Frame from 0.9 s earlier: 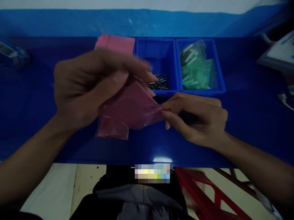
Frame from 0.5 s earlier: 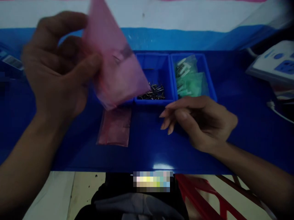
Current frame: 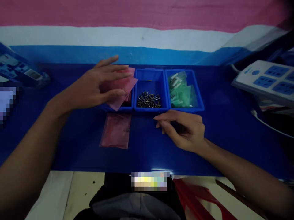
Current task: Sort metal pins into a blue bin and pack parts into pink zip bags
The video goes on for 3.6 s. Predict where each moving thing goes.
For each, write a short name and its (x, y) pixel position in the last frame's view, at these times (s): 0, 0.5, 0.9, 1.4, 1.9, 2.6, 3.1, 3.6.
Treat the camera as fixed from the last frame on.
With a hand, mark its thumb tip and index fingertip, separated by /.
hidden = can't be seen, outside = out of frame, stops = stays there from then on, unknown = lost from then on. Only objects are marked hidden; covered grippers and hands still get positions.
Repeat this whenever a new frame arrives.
pink zip bag: (122, 90) (124, 83) (126, 85) (127, 84) (126, 85) (127, 92) (125, 91) (126, 88)
pink zip bag: (116, 131) (116, 131) (116, 131) (116, 131) (116, 131) (116, 131) (123, 133) (131, 134)
left hand: (126, 93)/(132, 74) (134, 83)/(129, 75) (130, 80)/(126, 80) (132, 80)/(128, 77) (135, 90)/(129, 90) (129, 103)/(135, 89) (129, 97)/(134, 83) (128, 96)/(133, 80)
right hand: (161, 125)/(154, 120) (155, 131)/(148, 129) (154, 133)/(148, 130) (154, 134)/(147, 131) (153, 135)/(148, 131) (141, 154)/(128, 144) (137, 153)/(127, 145) (140, 150)/(131, 143)

